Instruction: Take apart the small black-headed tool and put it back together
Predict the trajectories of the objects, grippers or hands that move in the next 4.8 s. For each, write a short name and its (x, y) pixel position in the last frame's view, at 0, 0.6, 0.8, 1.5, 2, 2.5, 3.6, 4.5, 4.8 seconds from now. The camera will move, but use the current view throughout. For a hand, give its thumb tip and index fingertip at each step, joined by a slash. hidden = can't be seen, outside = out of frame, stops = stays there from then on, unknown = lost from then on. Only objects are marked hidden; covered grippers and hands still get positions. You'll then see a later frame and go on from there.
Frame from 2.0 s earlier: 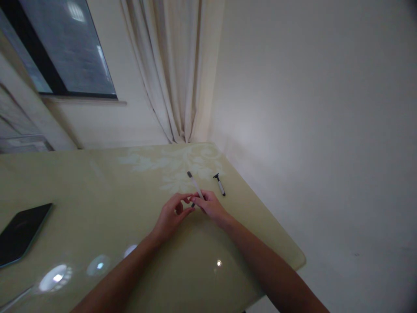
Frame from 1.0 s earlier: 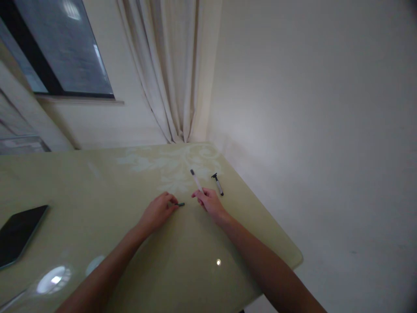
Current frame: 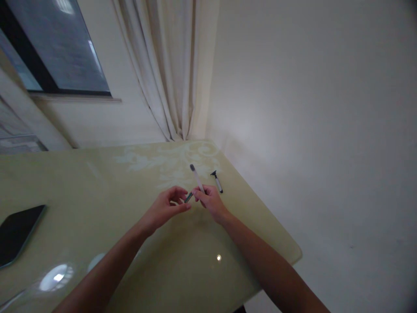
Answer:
pale toothbrush with dark bristles: (199, 182) (195, 185) (193, 188) (194, 186) (191, 195) (192, 188) stops
small razor blade cartridge: (188, 197) (188, 199) (188, 197) (191, 197) (177, 193) stops
left hand: (191, 205)/(188, 197) (194, 204)/(189, 194) (192, 204)/(190, 195) (192, 204)/(191, 192) (180, 197)/(175, 187) stops
right hand: (192, 191)/(195, 198) (190, 192)/(193, 202) (185, 200)/(189, 206) (189, 195)/(188, 204) (192, 196)/(194, 201) (194, 192)/(194, 194) (196, 194)/(196, 198) (194, 193)/(193, 197) (193, 194)/(192, 196)

